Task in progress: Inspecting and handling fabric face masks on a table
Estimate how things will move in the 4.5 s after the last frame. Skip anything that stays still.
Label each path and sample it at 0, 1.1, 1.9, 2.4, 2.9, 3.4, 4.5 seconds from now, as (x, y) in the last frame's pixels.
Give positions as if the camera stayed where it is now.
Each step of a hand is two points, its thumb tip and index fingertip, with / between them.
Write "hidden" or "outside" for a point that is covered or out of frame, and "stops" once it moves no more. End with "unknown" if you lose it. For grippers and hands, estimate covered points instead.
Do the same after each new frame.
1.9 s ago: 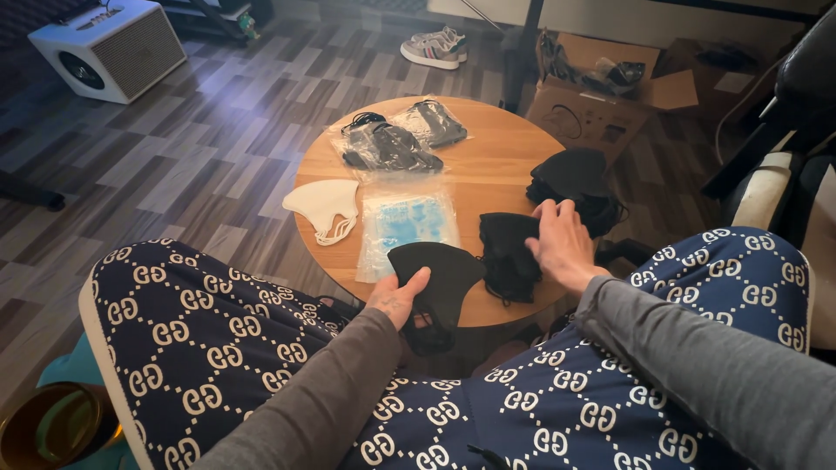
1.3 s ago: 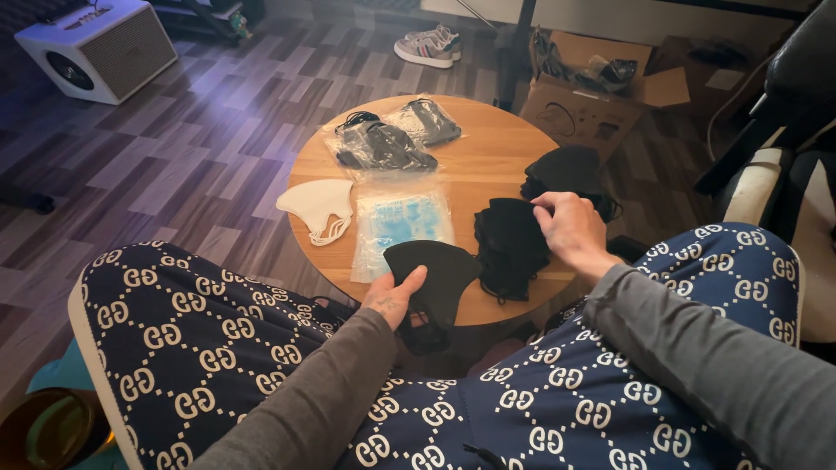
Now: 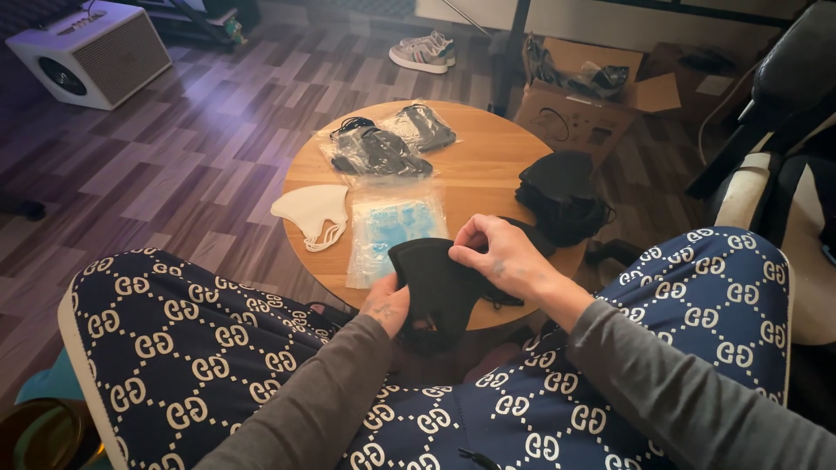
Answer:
black fabric face mask: hidden hidden hidden (498, 247) (503, 243) (523, 229) (439, 281)
left hand: (439, 269)/(434, 278) (400, 239)/(413, 231) (439, 271)/(431, 274) (428, 271)/(413, 273) (424, 272)/(409, 276) (431, 265)/(416, 270) (443, 267)/(438, 278)
right hand: (452, 257)/(456, 250) (458, 249)/(450, 270) (462, 230)/(462, 251) (519, 255)/(524, 229) (527, 247)/(538, 221) (544, 210)/(542, 206) (454, 267)/(460, 259)

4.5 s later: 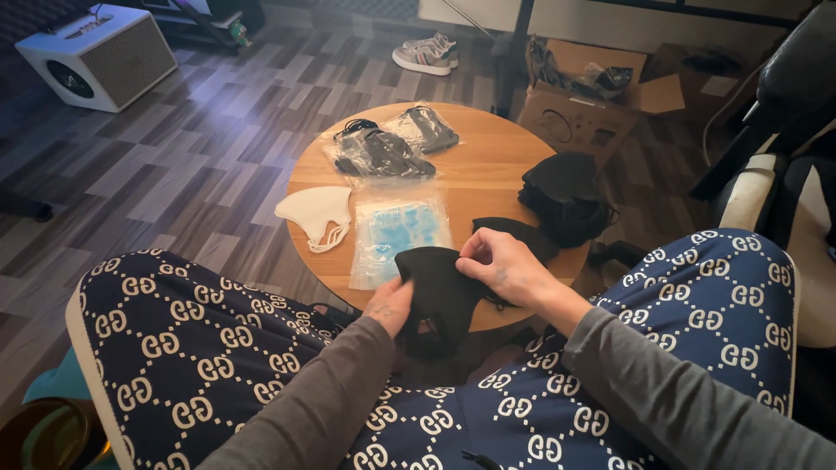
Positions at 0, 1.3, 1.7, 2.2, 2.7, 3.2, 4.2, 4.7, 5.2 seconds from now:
black fabric face mask: hidden hidden hidden (503, 249) (503, 249) (529, 228) (445, 281) (447, 273) hidden
left hand: (446, 268)/(441, 279) (407, 242)/(430, 249) (427, 272)/(416, 275) (431, 275)/(417, 278) (428, 276)/(415, 280) (444, 273)/(427, 277) (432, 273)/(425, 276) (418, 228)/(438, 246) (413, 235)/(424, 244)
right hand: (457, 269)/(462, 260) (456, 243)/(449, 252) (484, 228)/(483, 232) (517, 263)/(521, 228) (528, 244)/(533, 222) (552, 205)/(548, 199) (464, 267)/(469, 259) (466, 255)/(471, 244) (466, 243)/(465, 261)

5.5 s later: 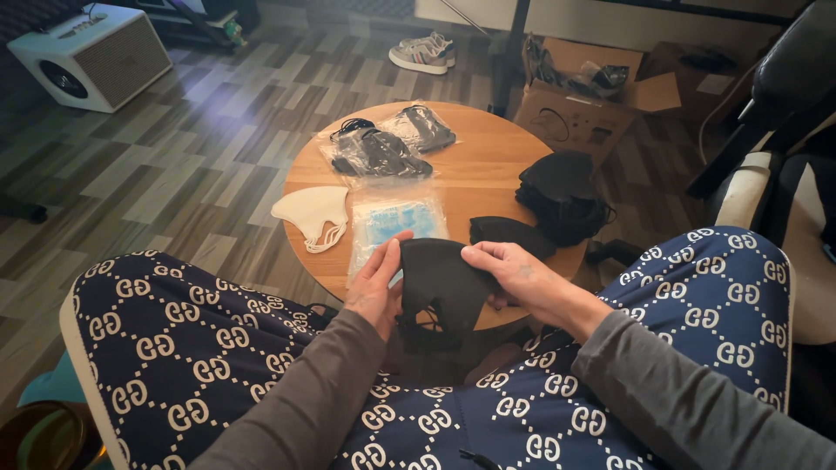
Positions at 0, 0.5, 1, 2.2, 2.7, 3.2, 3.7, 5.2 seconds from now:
stack of black face masks: (441, 277) (443, 280) (445, 277) (439, 279) (439, 278) (436, 276) (426, 268) (448, 279)
black fabric face mask: hidden hidden hidden (504, 248) (514, 243) (518, 255) (441, 286) hidden
left hand: (397, 243)/(409, 234) (400, 243)/(414, 237) (448, 276)/(439, 274) (441, 277)/(422, 278) (434, 276)/(422, 277) (439, 274)/(426, 279) (432, 280)/(420, 281) (402, 240)/(414, 229)
right hand: (462, 250)/(463, 270) (462, 254)/(459, 275) (458, 246)/(456, 256) (529, 263)/(541, 230) (545, 233)/(540, 225) (543, 239)/(537, 243) (465, 266)/(467, 257) (462, 251)/(457, 266)

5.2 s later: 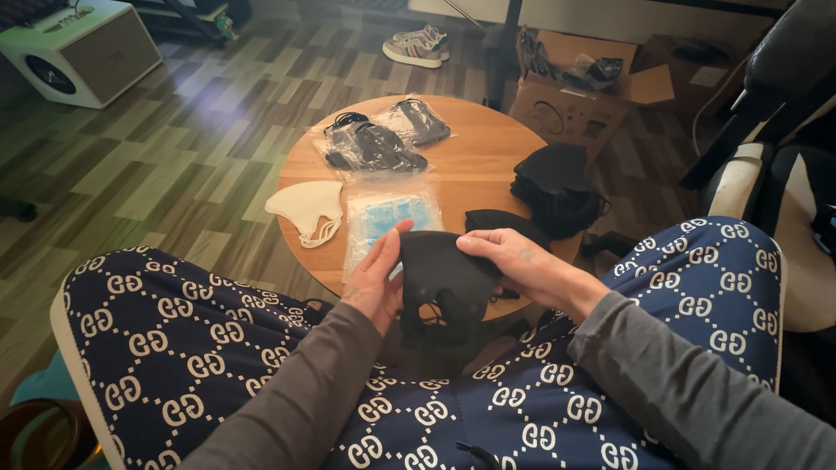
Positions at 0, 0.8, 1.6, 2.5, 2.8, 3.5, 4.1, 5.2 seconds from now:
stack of black face masks: (444, 272) (445, 272) (426, 267) (421, 265) (420, 259) (436, 268) (444, 268) (463, 263)
black fabric face mask: (503, 223) (503, 223) (503, 223) (511, 262) (439, 278) (439, 266) hidden hidden
left hand: (398, 233)/(410, 223) (444, 272)/(438, 274) (430, 267)/(415, 272) (424, 265)/(409, 270) (421, 268)/(413, 274) (432, 222)/(431, 249) (414, 228)/(415, 231) (447, 253)/(428, 250)
right hand: (458, 244)/(453, 259) (449, 239)/(449, 251) (518, 260)/(538, 230) (529, 233)/(520, 231) (467, 256)/(468, 248) (464, 244)/(469, 239) (458, 238)/(458, 257) (455, 250)/(461, 252)

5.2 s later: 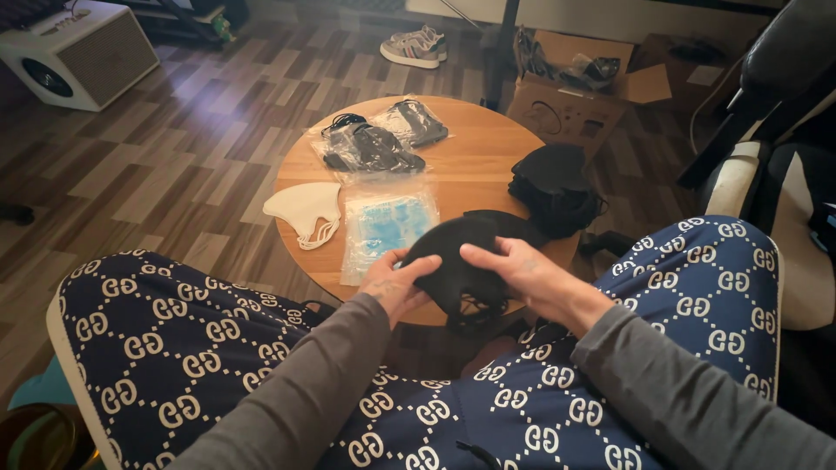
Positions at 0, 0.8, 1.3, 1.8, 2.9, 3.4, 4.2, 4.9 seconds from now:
stack of black face masks: (460, 264) (466, 265) (473, 257) (471, 274) (500, 234) (482, 262) (468, 259) (430, 246)
clear plastic bag: (389, 226) (393, 232) (397, 235) (409, 255) (419, 268) (437, 276) (447, 262) (427, 246)
left hand: (443, 254)/(425, 251) (368, 262)/(337, 252) (400, 239)/(385, 233) (404, 234)/(393, 241) (432, 252)/(423, 244) (455, 256)/(447, 248) (421, 196)/(406, 192) (421, 231)/(403, 233)
right hand: (451, 251)/(457, 253) (460, 254)/(467, 256) (482, 239)/(493, 250) (466, 263)/(475, 268) (492, 218)/(494, 211) (465, 255)/(463, 249) (474, 248)/(482, 251) (463, 233)/(459, 246)

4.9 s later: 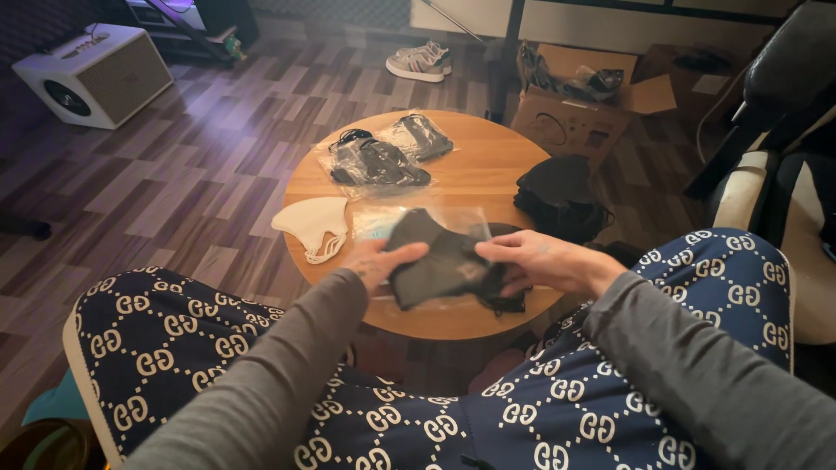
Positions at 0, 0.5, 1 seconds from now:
stack of black face masks: (438, 261) (434, 236) (454, 258)
clear plastic bag: (435, 261) (429, 232) (446, 257)
left hand: (429, 246)/(411, 247) (426, 227)/(414, 227) (433, 240)/(429, 235)
right hand: (471, 248)/(466, 260) (461, 262)/(453, 277) (480, 284)/(488, 281)

